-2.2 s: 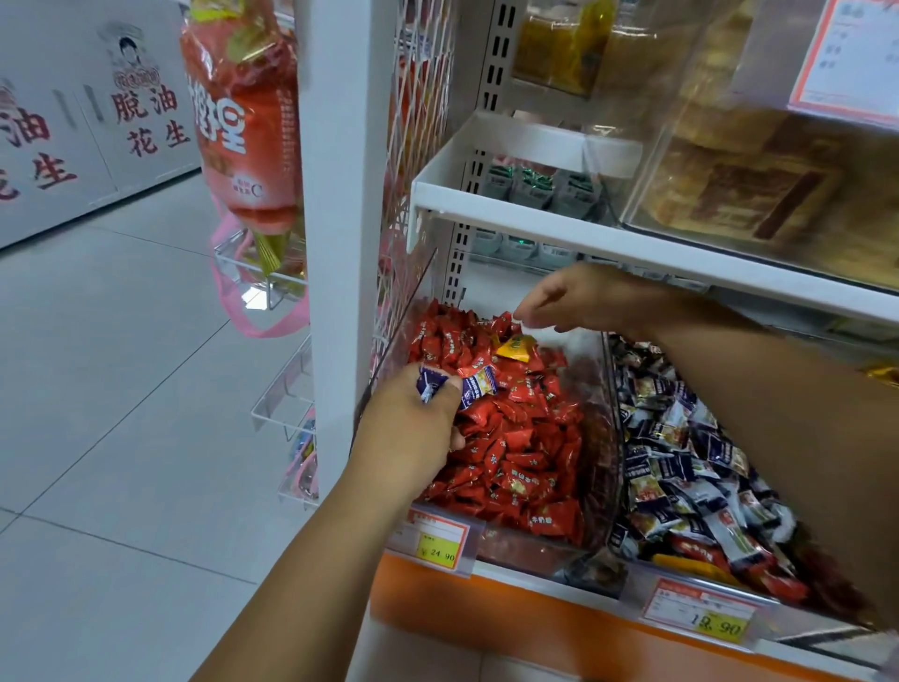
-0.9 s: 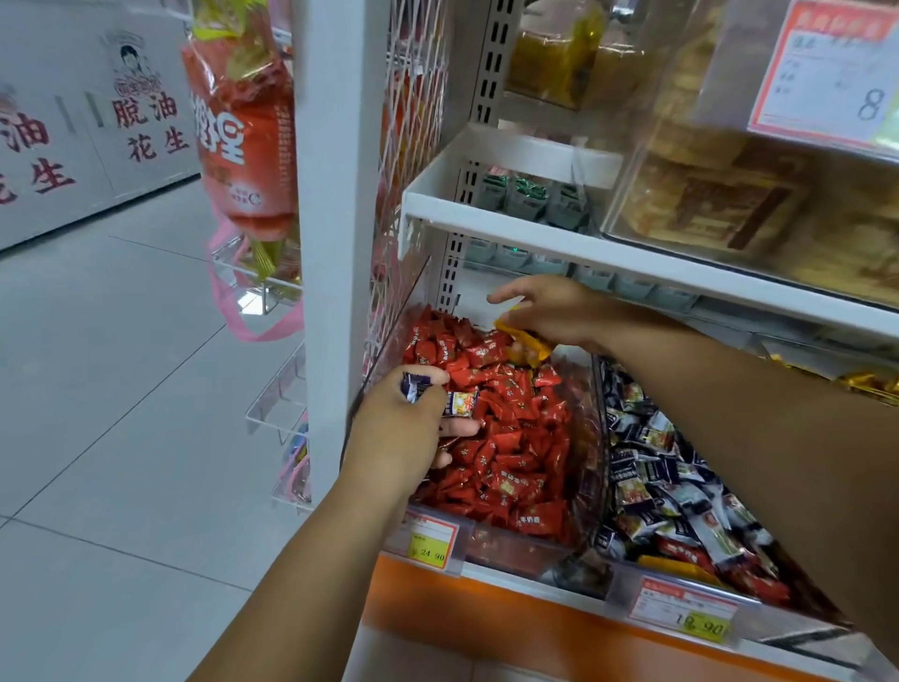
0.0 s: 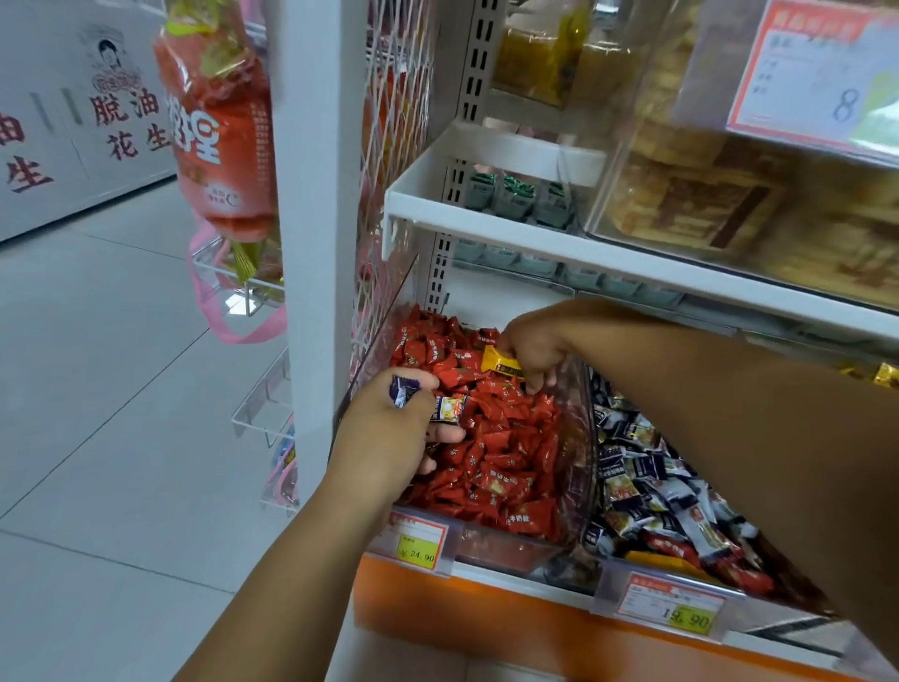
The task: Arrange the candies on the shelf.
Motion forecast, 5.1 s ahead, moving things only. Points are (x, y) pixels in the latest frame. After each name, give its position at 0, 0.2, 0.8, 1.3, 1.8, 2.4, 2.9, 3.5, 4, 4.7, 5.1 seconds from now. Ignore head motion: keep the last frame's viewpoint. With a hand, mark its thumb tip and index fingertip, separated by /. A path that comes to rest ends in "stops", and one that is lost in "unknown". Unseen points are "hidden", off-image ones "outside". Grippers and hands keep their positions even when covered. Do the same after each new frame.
blue and white wrapped candy: (430, 402) (431, 403) (447, 388) (699, 418) hidden hidden hidden hidden hidden hidden hidden
yellow wrapped candies: (501, 364) (497, 366) (569, 341) outside hidden hidden hidden hidden hidden hidden hidden
dark blue wrapped candy: hidden hidden hidden hidden hidden hidden hidden (496, 349) (539, 331) (622, 297) hidden
left hand: (420, 384)/(439, 375) (419, 389)/(440, 376) (437, 377)/(458, 364) (698, 397)/(721, 398) (763, 486)/(730, 416) (756, 463)/(740, 409) (476, 440)/(468, 384) (469, 440)/(455, 362) (466, 445)/(448, 364) (489, 453)/(462, 363) (497, 453)/(473, 364)
right hand: (532, 389)/(512, 357) (520, 396)/(510, 376) (548, 342)/(540, 326) (895, 421)/(886, 416) outside (865, 418)/(856, 377) (610, 382)/(568, 349) (500, 373)/(488, 361) (483, 353)/(482, 352) (592, 308)/(591, 307) (580, 318)/(551, 321)

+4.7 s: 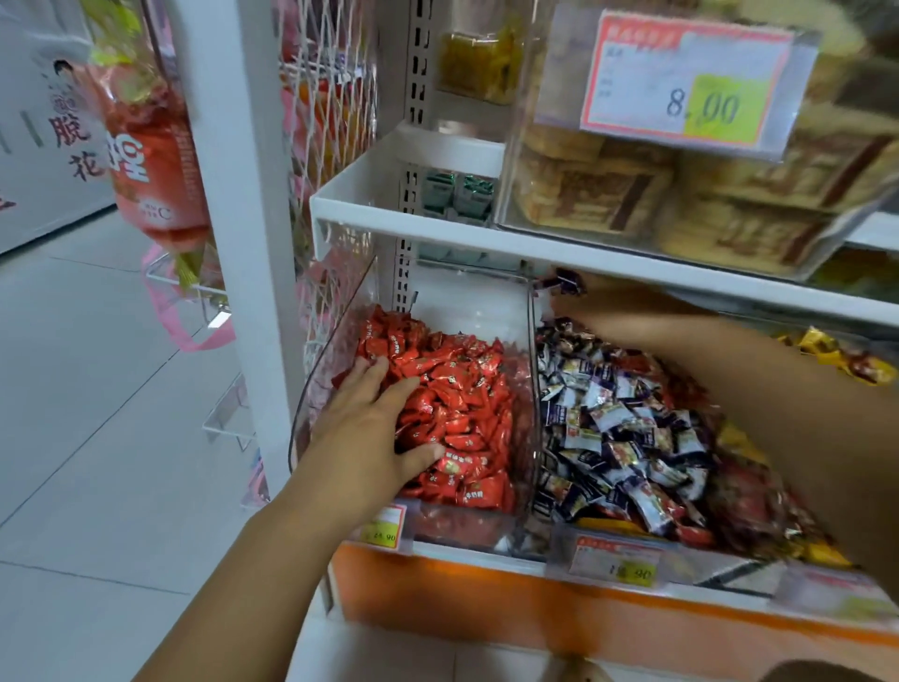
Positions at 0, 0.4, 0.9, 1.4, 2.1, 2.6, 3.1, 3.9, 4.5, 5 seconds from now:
blue and white wrapped candy: hidden hidden hidden (440, 346) (449, 360) (468, 337) (453, 334) hidden hidden hidden
left hand: (445, 437)/(417, 355) (452, 436)/(427, 355) (439, 446)/(413, 359) (434, 445)/(410, 365) (433, 443)/(408, 364) (434, 444)/(409, 362) (433, 443)/(407, 360) (434, 459)/(406, 363) (433, 466)/(405, 365) (429, 458)/(390, 362)
right hand: (535, 295)/(539, 295) (524, 305)/(498, 310) (459, 397)/(456, 382) (435, 328)/(437, 331) (445, 381)/(435, 348) (447, 343)/(457, 321) (445, 335)/(442, 332) (474, 383)/(471, 362) (447, 348)/(447, 340) (461, 356)/(466, 359)

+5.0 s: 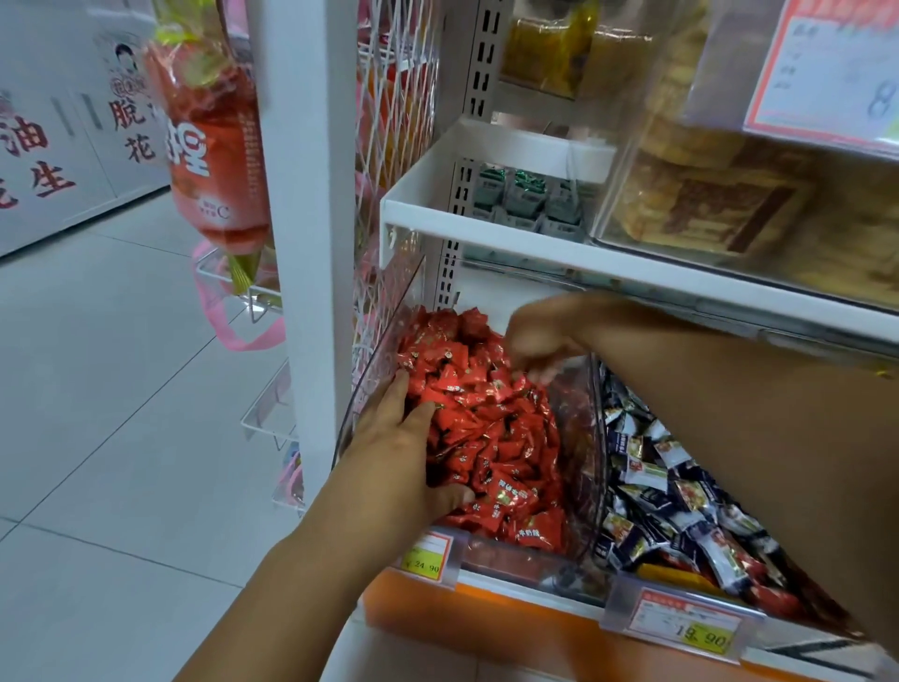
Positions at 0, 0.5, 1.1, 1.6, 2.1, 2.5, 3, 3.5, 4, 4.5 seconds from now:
left hand: (476, 481)/(438, 372) (474, 487)/(440, 364) (472, 484)/(443, 369) (479, 474)/(438, 355) (485, 474)/(449, 359) (521, 472)/(489, 368) (483, 481)/(465, 388) (472, 484)/(447, 407) (484, 481)/(451, 410) (479, 479)/(447, 391)
right hand: (509, 368)/(514, 371) (475, 387)/(475, 375) (495, 344)/(488, 327) (502, 346)/(486, 334) (499, 343)/(493, 334) (583, 310)/(561, 314) (471, 409)/(456, 380) (495, 330)/(490, 316) (463, 398)/(438, 362) (422, 415)/(400, 380)

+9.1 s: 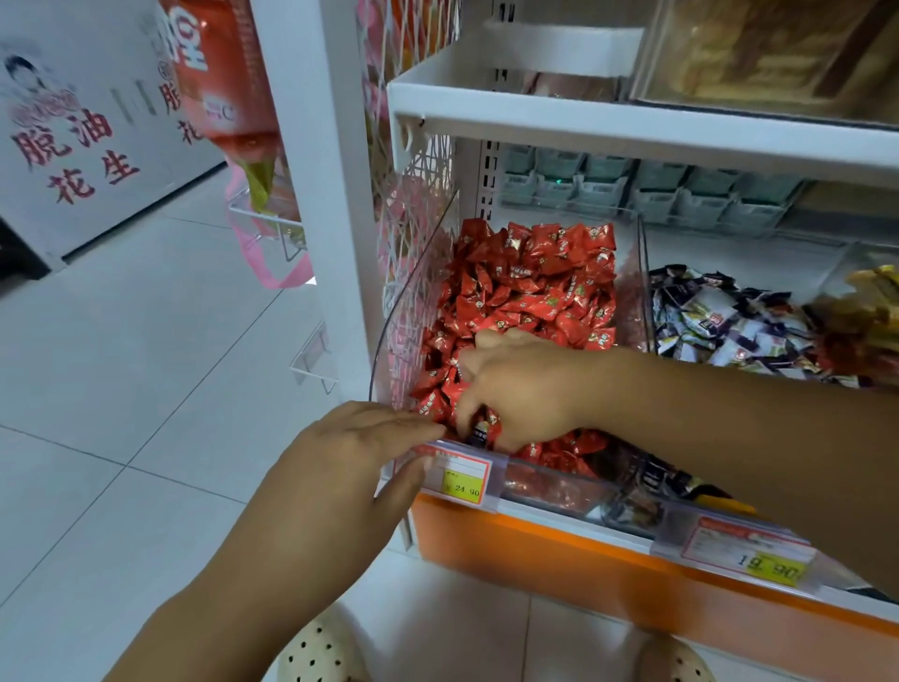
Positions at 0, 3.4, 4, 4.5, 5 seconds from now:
blue and white wrapped candy: (482, 427) (669, 300) hidden hidden hidden
left hand: (423, 464)/(445, 435) (488, 464)/(507, 435) unknown
right hand: (479, 444)/(450, 428) (675, 309)/(671, 280) unknown

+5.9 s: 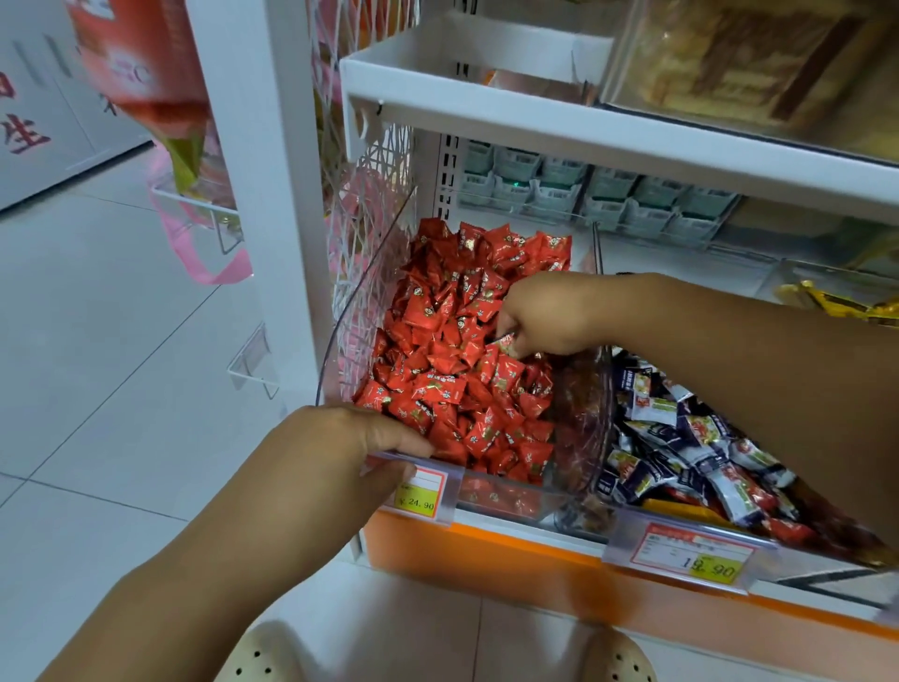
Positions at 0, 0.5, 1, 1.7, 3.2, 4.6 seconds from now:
left hand: (409, 460)/(462, 438) (474, 470)/(488, 450) (472, 475)/(477, 471) (480, 480)/(490, 467) (498, 436)/(459, 369) (486, 419)/(450, 386)
right hand: (506, 352)/(495, 333) (598, 291)/(580, 290) (513, 320)/(518, 321) (490, 339)/(460, 273) (475, 345)/(445, 342) (458, 369)/(432, 353)

